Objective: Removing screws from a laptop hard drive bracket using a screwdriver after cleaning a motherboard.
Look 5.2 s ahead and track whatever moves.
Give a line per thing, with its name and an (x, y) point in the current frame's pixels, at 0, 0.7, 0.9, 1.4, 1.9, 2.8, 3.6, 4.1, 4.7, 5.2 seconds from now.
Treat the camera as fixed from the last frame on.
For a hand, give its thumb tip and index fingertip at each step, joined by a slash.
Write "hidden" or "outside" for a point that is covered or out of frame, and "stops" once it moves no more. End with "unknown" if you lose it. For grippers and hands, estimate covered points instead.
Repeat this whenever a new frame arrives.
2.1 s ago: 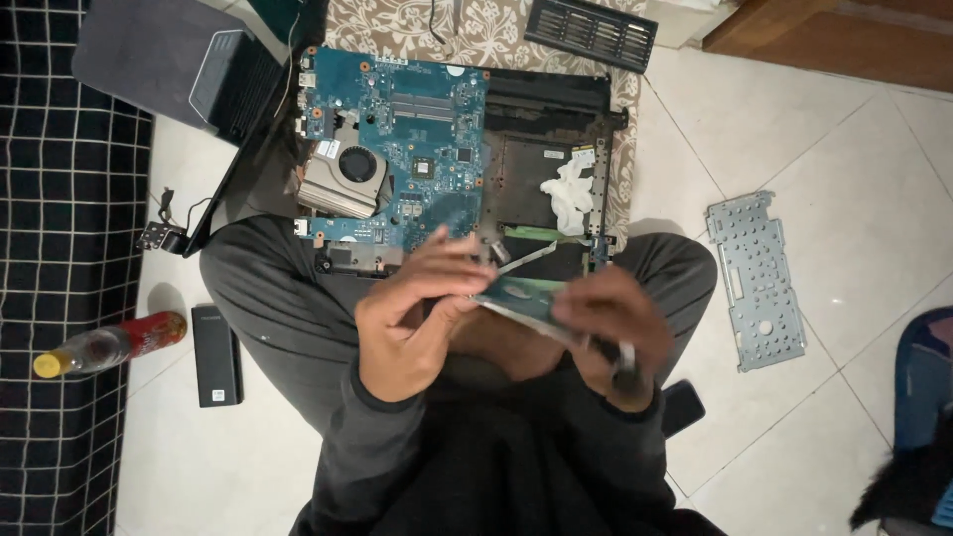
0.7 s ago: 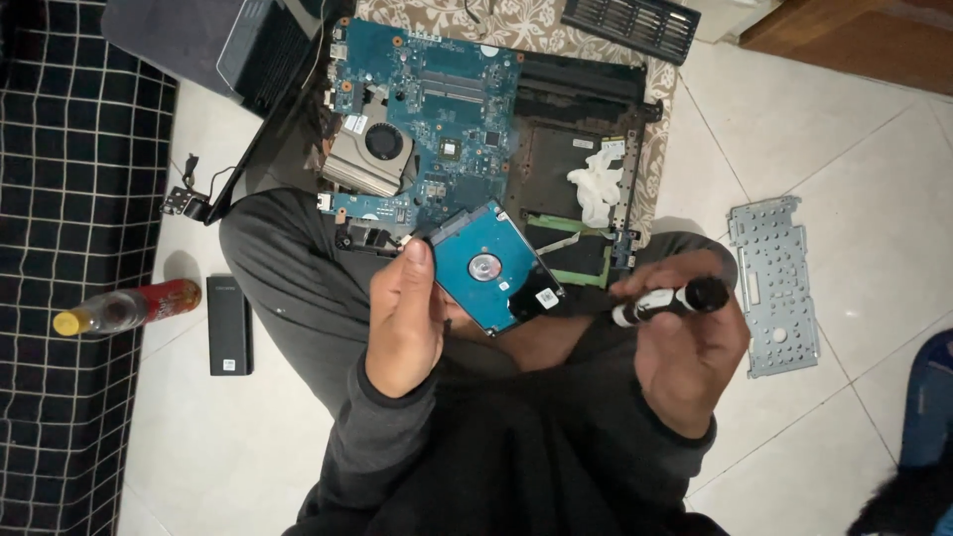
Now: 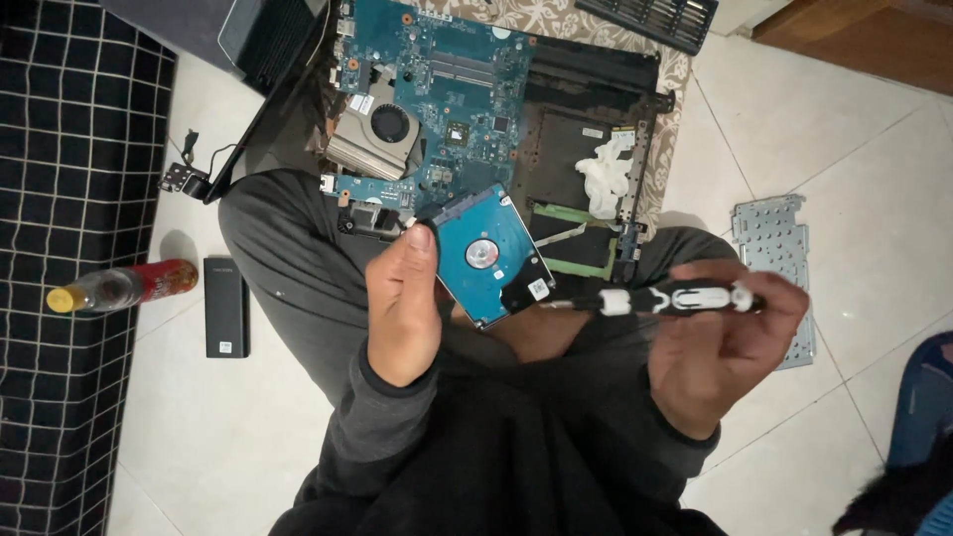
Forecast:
blue laptop hard drive: (485, 258) (484, 237) (484, 236) (472, 233) (484, 248) (484, 261) (479, 250) (478, 254) stops
black and white screwdriver: (655, 301) (594, 296) (593, 295) (571, 300) (561, 312) (555, 325) (566, 316) (579, 311) (576, 315) (575, 319)
left hand: (420, 236)/(452, 273) (483, 264)/(484, 270) (479, 270)/(482, 254) (482, 254)/(471, 216) (484, 269)/(457, 256) (484, 276)/(475, 265) (486, 269)/(469, 233) (490, 270)/(469, 237) (490, 272)/(473, 244) (487, 277)/(466, 256)
right hand: (697, 305)/(756, 286) (620, 314)/(647, 335) (620, 314)/(645, 336) (572, 328)/(593, 299) (584, 323)/(556, 269) (574, 344)/(548, 306) (541, 339)/(560, 287) (570, 337)/(600, 307) (570, 339)/(583, 319) (581, 332)/(575, 330)

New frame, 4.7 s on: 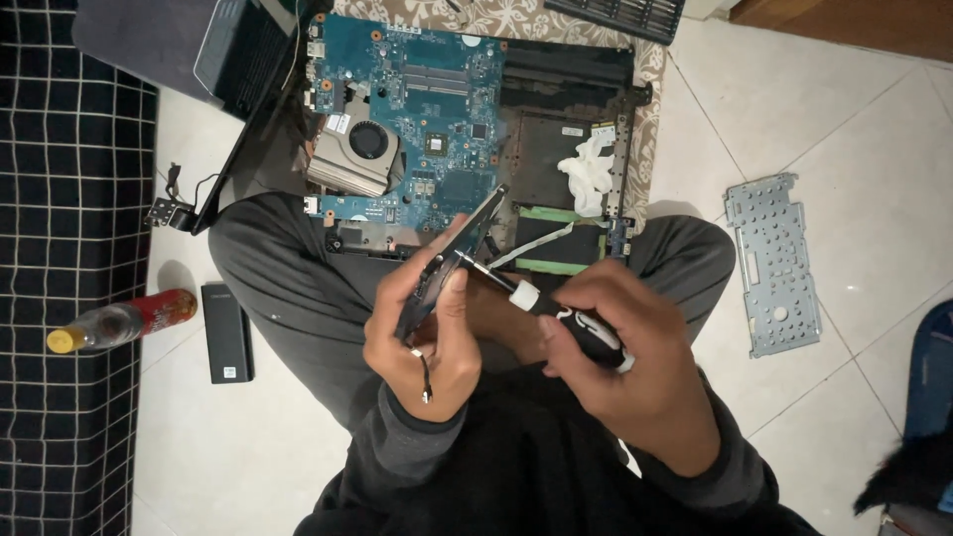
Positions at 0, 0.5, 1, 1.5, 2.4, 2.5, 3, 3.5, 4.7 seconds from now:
blue laptop hard drive: (450, 262) (447, 267) (446, 276) (453, 292) (453, 293) (450, 286) (450, 263) (484, 252) (477, 252)
black and white screwdriver: (551, 311) (550, 315) (552, 322) (561, 335) (558, 334) (556, 334) (555, 303) (561, 262) (539, 180)
left hand: (463, 276)/(442, 250) (459, 282)/(436, 263) (458, 289)/(434, 271) (462, 301)/(441, 291) (456, 306)/(437, 297) (458, 297)/(432, 280) (465, 277)/(441, 248) (483, 262)/(476, 240) (460, 275)/(475, 245)
right hand: (547, 335)/(557, 315) (557, 328)/(551, 326) (539, 350)/(553, 300) (542, 359)/(573, 319) (552, 358)/(564, 328) (546, 356)/(583, 359) (546, 327)/(593, 275) (534, 292)/(605, 238) (515, 216)/(602, 129)

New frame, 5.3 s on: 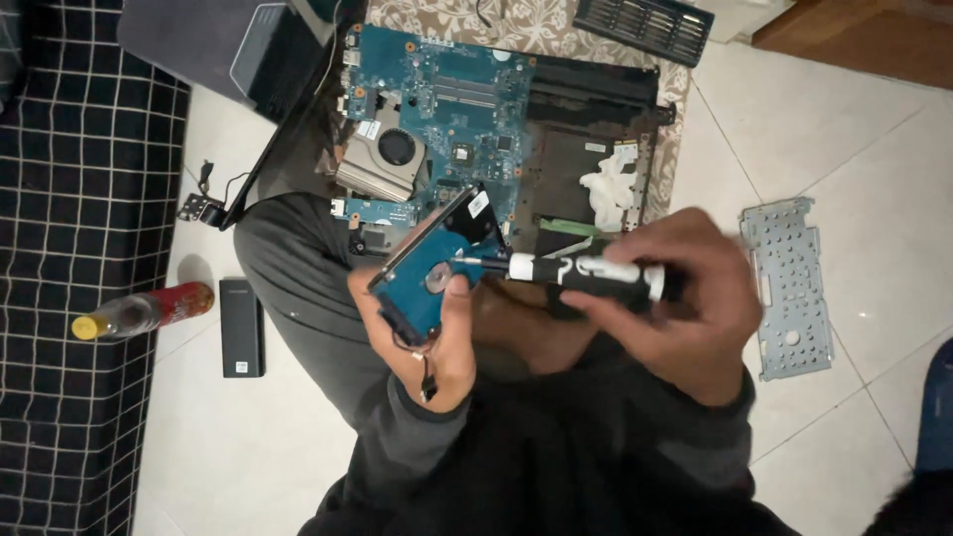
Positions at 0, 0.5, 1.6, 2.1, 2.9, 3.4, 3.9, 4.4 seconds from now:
blue laptop hard drive: (439, 268) (464, 269) (484, 290) (479, 298) (481, 295) (469, 288) stops
black and white screwdriver: (569, 272) (558, 307) (599, 347) (594, 358) (564, 315) (574, 343) stops
left hand: (458, 288)/(414, 267) (473, 282)/(453, 274) (491, 316)/(454, 261) (496, 311)/(445, 272) (493, 307)/(452, 259) (477, 303)/(436, 252) stops
right hand: (569, 298)/(627, 249) (603, 309)/(563, 300) (600, 377)/(596, 326) (597, 389)/(590, 341) (543, 334)/(565, 296) (576, 370)/(574, 325) (572, 367)/(569, 327) (575, 361)/(573, 322)

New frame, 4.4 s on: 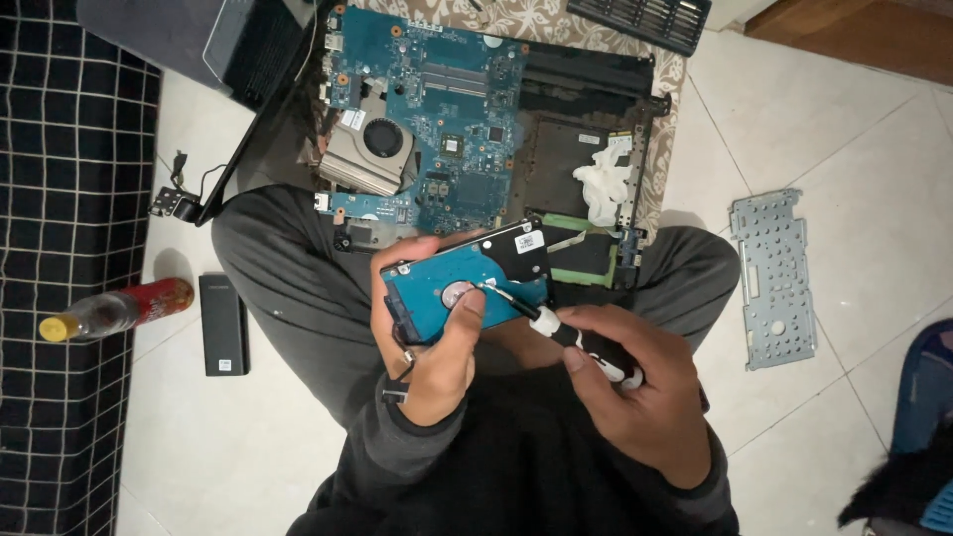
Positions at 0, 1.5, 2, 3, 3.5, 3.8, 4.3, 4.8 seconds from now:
blue laptop hard drive: (468, 284) (451, 200) (442, 202) stops
black and white screwdriver: (567, 337) (619, 232) (612, 228) (619, 230) stops
left hand: (478, 304)/(433, 247) (453, 200)/(404, 158) (552, 198)/(559, 179) (552, 194)/(562, 194) (556, 196)/(560, 191) (562, 196)/(559, 197) (556, 197)/(558, 197) (468, 182)/(471, 169)
right hand: (572, 360)/(570, 321) (616, 235)/(613, 216) (606, 244)/(609, 212) (615, 235)/(612, 210) (614, 234)/(612, 211) (616, 235)/(609, 213) (626, 234)/(622, 214) (645, 233)/(618, 227)

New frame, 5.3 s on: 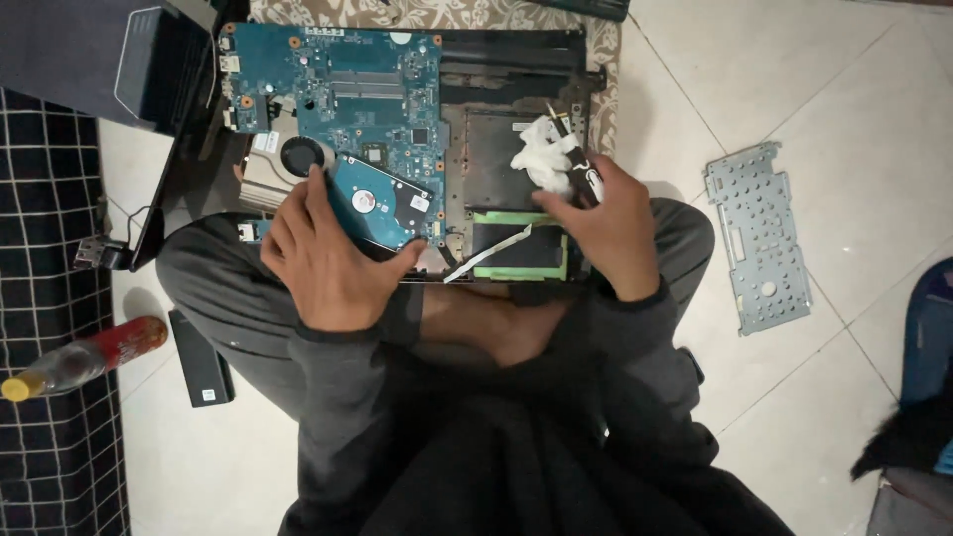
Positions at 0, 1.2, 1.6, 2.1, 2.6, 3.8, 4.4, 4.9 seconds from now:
blue laptop hard drive: (372, 203) (426, 271) (419, 282) (384, 272) (379, 277) (377, 297) (375, 296) (378, 324)
black and white screwdriver: (578, 159) (539, 237) (540, 271) (497, 311) (467, 326) (473, 335) (483, 342) (488, 339)
crumpled white tissue: (542, 153) (534, 90) stops
left hand: (430, 236)/(314, 171) (404, 279)/(375, 240) (363, 274)/(385, 199) (366, 274)/(360, 201) (369, 282)/(363, 212) (376, 307)/(373, 235) (390, 311)/(382, 241) (398, 321)/(396, 262)
right hand: (539, 200)/(572, 161) (494, 252)/(518, 241) (482, 260)/(514, 281) (478, 339)/(484, 271) (459, 345)/(463, 303) (469, 357)/(474, 320) (473, 372)/(484, 330) (511, 343)/(476, 310)

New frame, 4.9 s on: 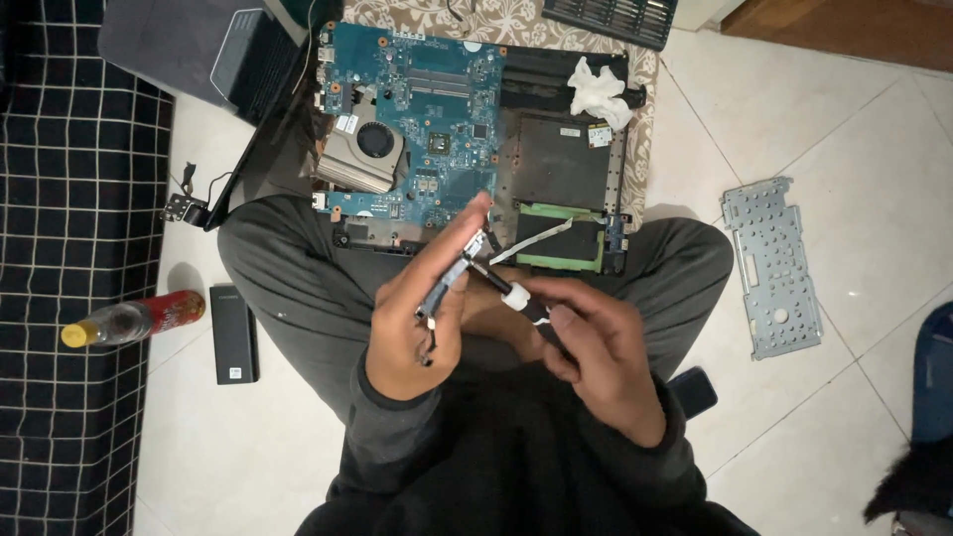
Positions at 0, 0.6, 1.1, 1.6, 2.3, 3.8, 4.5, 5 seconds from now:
blue laptop hard drive: (453, 275) (459, 277) (432, 267) (429, 263) (431, 263) (442, 289) stops
left hand: (467, 277)/(477, 220) (461, 291)/(484, 216) (446, 288)/(452, 218) (442, 287)/(448, 213) (444, 280)/(441, 217) (464, 282)/(465, 235) stops
right hand: (557, 316)/(527, 285) (551, 313)/(528, 286) (561, 325)/(519, 285) (516, 320)/(536, 289) (546, 314)/(530, 277) (542, 331)/(546, 269) (537, 324)/(550, 312) (521, 336)/(558, 307)

